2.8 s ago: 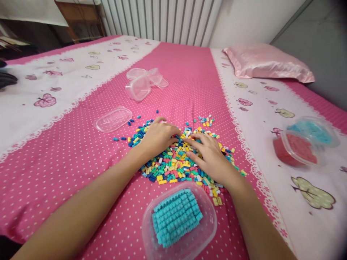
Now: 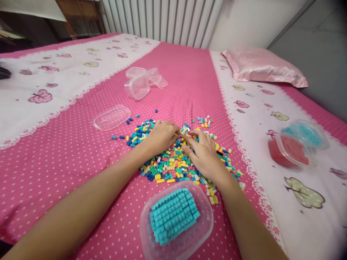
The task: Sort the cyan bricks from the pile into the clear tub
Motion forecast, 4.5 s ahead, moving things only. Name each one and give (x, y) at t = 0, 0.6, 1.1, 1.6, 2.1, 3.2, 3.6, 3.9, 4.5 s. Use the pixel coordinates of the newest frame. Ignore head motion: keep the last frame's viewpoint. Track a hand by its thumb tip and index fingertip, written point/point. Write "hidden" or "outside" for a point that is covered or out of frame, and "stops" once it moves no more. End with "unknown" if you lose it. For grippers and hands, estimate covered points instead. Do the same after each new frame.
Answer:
small cyan brick: hidden hidden hidden hidden (186, 136) (168, 230) hidden hidden hidden
left hand: (177, 136)/(177, 136) (179, 128)/(179, 120) (176, 137)/(175, 135) (176, 135)/(176, 136) (187, 140)/(186, 138) (179, 157)/(181, 157) stops
right hand: (182, 146)/(180, 137) (182, 144)/(180, 135) (182, 145)/(179, 136) (185, 141)/(181, 136) (188, 139)/(185, 135) (182, 227)/(172, 239) (179, 229)/(183, 245) (178, 230)/(181, 241) (181, 220)/(186, 247)

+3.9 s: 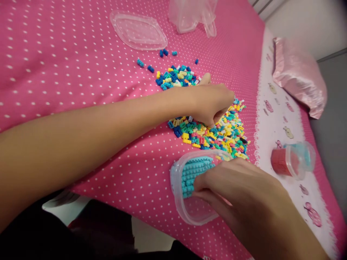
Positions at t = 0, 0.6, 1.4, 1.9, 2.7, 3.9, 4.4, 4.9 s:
small cyan brick: hidden hidden hidden hidden (251, 151) (201, 187) (198, 188) hidden
left hand: (207, 122)/(208, 124) (208, 120)/(208, 124) (207, 119)/(209, 123) (207, 119)/(209, 124) (246, 151)/(239, 152) (225, 138)/(221, 136) (228, 139)/(222, 136) (237, 149)/(233, 141)
right hand: (199, 187)/(202, 196) (206, 180)/(207, 203) (197, 171)/(184, 190) (200, 173)/(189, 188) (261, 155)/(254, 153) (217, 191)/(210, 199) (207, 187)/(208, 194) (228, 182)/(230, 186)

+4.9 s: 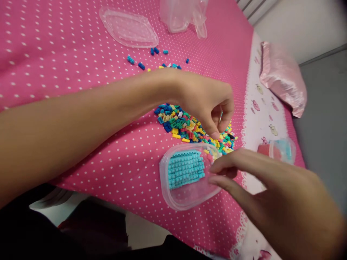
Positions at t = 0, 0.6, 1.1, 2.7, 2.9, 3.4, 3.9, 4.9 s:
small cyan brick: hidden hidden (226, 151) (194, 174) (194, 174) (194, 175) hidden hidden
left hand: (220, 142)/(218, 135) (235, 162)/(229, 144) (224, 156)/(232, 144) (189, 162)/(216, 151) (183, 158)/(212, 155) (184, 160)/(211, 151) (194, 151)/(223, 139) (199, 83)/(194, 86)
right hand: (212, 173)/(214, 176) (227, 154)/(224, 146) (223, 154)/(223, 147) (202, 166)/(199, 172) (203, 164)/(200, 172) (201, 163)/(198, 174) (206, 165)/(211, 169) (219, 166)/(216, 141)

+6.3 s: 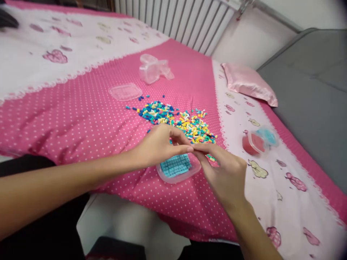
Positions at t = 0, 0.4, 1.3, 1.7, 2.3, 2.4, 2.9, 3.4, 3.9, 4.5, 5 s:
left hand: (194, 147)/(190, 149) (173, 176)/(174, 168) (179, 192)/(180, 179) (179, 191)/(179, 177) (176, 191)/(178, 173) (175, 191)/(175, 173) (170, 171)/(176, 158) (165, 112)/(165, 115) (167, 114)/(165, 111) (169, 113)/(165, 107) (172, 110)/(171, 114)
right hand: (199, 150)/(192, 148) (196, 163)/(192, 167) (193, 164)/(190, 171) (193, 164)/(190, 171) (192, 152)/(195, 152) (192, 149)/(194, 148) (194, 148)/(191, 144) (195, 150)/(186, 146) (193, 153)/(185, 145) (194, 155)/(186, 145) (194, 156)/(186, 146)

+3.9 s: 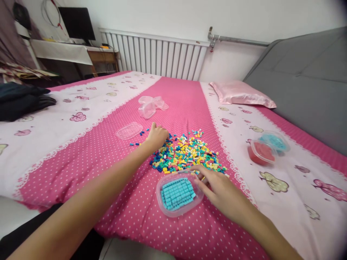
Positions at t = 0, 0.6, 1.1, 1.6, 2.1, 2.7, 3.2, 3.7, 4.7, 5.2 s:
small cyan brick: hidden hidden hidden hidden hidden (192, 183) (195, 190) (193, 189) (184, 198) (183, 200)
left hand: (167, 141)/(166, 139) (169, 140)/(166, 136) (171, 137)/(172, 140) (171, 139)/(169, 133) (173, 140)/(172, 139) (195, 186)/(195, 184) (179, 196)/(181, 207) (171, 197)/(167, 206) (167, 197)/(166, 210) (169, 201)/(162, 211)
right hand: (195, 178)/(187, 171) (196, 180)/(188, 170) (197, 181)/(188, 171) (196, 181)/(188, 169) (197, 179)/(190, 173) (199, 184)/(194, 184) (201, 189)/(196, 192) (197, 189)/(194, 193) (187, 195)/(185, 201) (186, 198)/(183, 204)

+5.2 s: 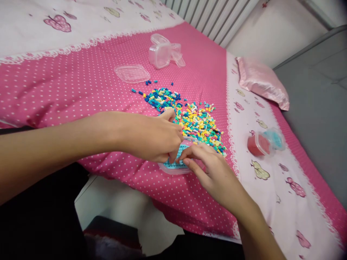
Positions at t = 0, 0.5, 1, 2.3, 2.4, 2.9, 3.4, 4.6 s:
left hand: (167, 157)/(158, 164) (168, 153)/(161, 157) (171, 149)/(162, 155) (172, 151)/(163, 160) (172, 153)/(162, 159) (173, 154)/(162, 159) (171, 154)/(162, 159) (178, 149)/(182, 148)
right hand: (185, 159)/(179, 164) (185, 160)/(182, 164) (186, 160)/(181, 165) (198, 155)/(194, 158) (197, 155)/(194, 158) (198, 156)/(193, 160) (200, 157)/(194, 160) (190, 148)/(187, 148)

